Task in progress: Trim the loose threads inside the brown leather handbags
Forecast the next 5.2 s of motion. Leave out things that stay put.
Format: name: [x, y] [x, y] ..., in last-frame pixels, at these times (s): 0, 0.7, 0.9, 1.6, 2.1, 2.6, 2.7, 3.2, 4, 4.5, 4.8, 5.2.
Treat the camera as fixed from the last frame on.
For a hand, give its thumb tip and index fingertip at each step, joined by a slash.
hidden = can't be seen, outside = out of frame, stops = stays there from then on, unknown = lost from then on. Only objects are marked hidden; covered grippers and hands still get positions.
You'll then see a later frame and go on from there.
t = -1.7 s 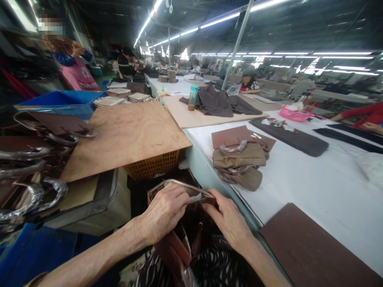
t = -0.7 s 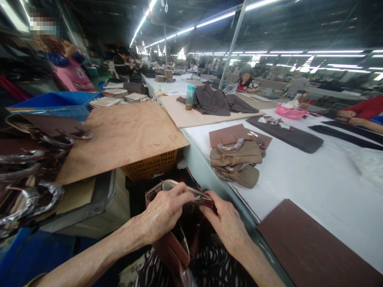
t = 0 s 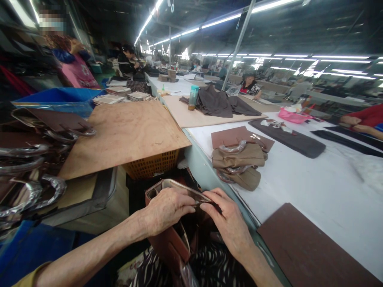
left hand: [194, 209]/[193, 213] [186, 202]/[187, 206] [183, 198]/[185, 202] [180, 188]/[180, 194] [180, 189]/[181, 193] [180, 188]/[181, 193] [180, 188]/[181, 194] [179, 189]/[181, 194] [170, 196]/[175, 178] [168, 201]/[176, 196] [171, 197]/[176, 198] [173, 195]/[177, 197]
right hand: [204, 204]/[201, 202] [202, 199]/[201, 209] [202, 198]/[201, 208] [205, 198]/[203, 206] [207, 197]/[203, 202] [200, 200]/[198, 195] [199, 201]/[197, 193] [200, 194]/[200, 203] [194, 193]/[197, 202] [198, 196]/[204, 207] [198, 196]/[199, 204] [195, 196]/[199, 204]

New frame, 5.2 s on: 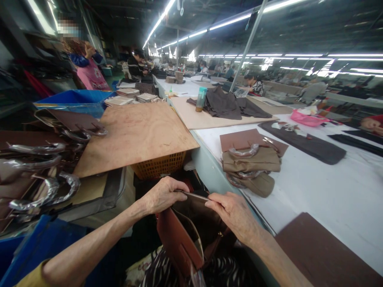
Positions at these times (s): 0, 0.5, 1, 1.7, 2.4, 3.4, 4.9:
brown leather handbag with tan lining: [191, 234] [188, 237] [187, 239] [215, 247] [219, 263] [211, 258] [186, 250]
left hand: [185, 198]/[189, 201] [186, 197]/[189, 202] [187, 200]/[189, 204] [185, 208]/[197, 195] [203, 215]/[206, 211] [211, 222]/[207, 188] [147, 224]/[161, 215]
right hand: [207, 200]/[211, 209] [203, 200]/[205, 204] [198, 199]/[202, 207] [213, 200]/[217, 207] [211, 213]/[211, 219] [211, 203]/[208, 206] [211, 214]/[220, 226]

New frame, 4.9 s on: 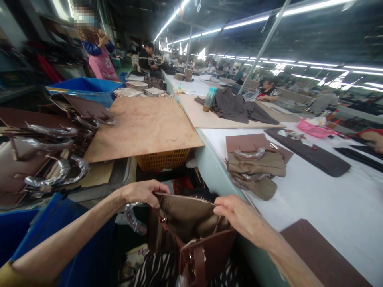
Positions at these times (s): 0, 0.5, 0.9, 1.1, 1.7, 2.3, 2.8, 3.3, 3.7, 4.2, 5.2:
left hand: [157, 210]/[169, 204] [182, 198]/[182, 200] [183, 201]/[185, 203] [182, 198]/[187, 202] [200, 204]/[205, 204] [205, 205]/[206, 208] [204, 209]/[205, 210] [204, 207]/[204, 209] [205, 207]/[204, 208] [191, 197]/[190, 202] [187, 206]/[185, 211]
right hand: [217, 208]/[225, 220] [219, 207]/[227, 218] [218, 206]/[228, 218] [217, 205]/[223, 215] [218, 205]/[223, 216] [218, 213]/[218, 215] [211, 204]/[217, 213] [211, 204]/[222, 214] [210, 205]/[209, 208] [207, 203]/[212, 215] [203, 204]/[202, 214]

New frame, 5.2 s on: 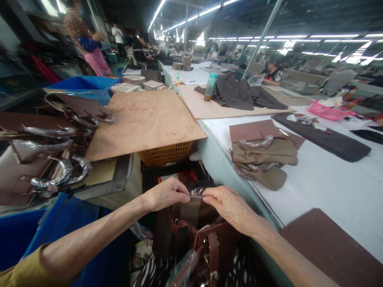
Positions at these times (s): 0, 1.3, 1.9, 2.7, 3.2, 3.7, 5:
brown leather handbag with tan lining: [195, 237] [192, 249] [194, 254] [205, 250] [209, 254] [223, 252] [212, 214]
left hand: [189, 201]/[188, 206] [176, 210]/[176, 218] [177, 203]/[174, 224] [181, 210]/[172, 227] [189, 216]/[179, 228] [208, 206]/[201, 186] [159, 225]/[171, 195]
right hand: [206, 198]/[206, 208] [190, 208]/[200, 219] [184, 212]/[194, 224] [242, 219]/[252, 229] [244, 230]/[242, 228] [219, 225]/[216, 233] [250, 200]/[238, 192]

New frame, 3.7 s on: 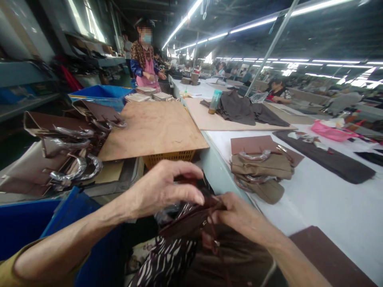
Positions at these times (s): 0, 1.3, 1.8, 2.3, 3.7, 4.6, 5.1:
brown leather handbag with tan lining: [215, 243] [209, 215] [195, 232] [202, 242] [191, 239] [196, 236] [199, 238]
left hand: [205, 195]/[201, 184] [162, 219]/[173, 196] [160, 222]/[175, 198] [166, 226]/[184, 200] [177, 206]/[184, 198] [179, 198]/[184, 200] [184, 200]/[185, 201]
right hand: [214, 220]/[211, 228] [244, 206]/[235, 200] unknown

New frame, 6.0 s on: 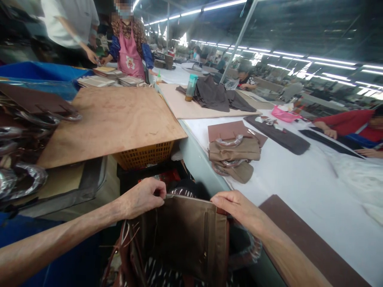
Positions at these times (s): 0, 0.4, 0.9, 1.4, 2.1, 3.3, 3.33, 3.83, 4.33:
brown leather handbag with tan lining: [177, 243] [177, 244] [177, 242] [175, 243] [173, 243] [167, 244] [167, 244] [164, 244] [163, 244]
left hand: [161, 202]/[160, 203] [162, 202]/[161, 204] [161, 203]/[161, 204] [161, 202]/[163, 204] [159, 202]/[161, 203] [152, 205]/[150, 208] [152, 205]/[150, 208] [128, 214]/[146, 202] [142, 205]/[146, 204]
right hand: [212, 199]/[223, 214] [212, 198]/[221, 213] [203, 203]/[204, 207] [194, 200]/[195, 205] [180, 198]/[177, 201] [173, 199]/[170, 203] [173, 200]/[170, 203] [177, 199]/[175, 205] [175, 202]/[176, 208]

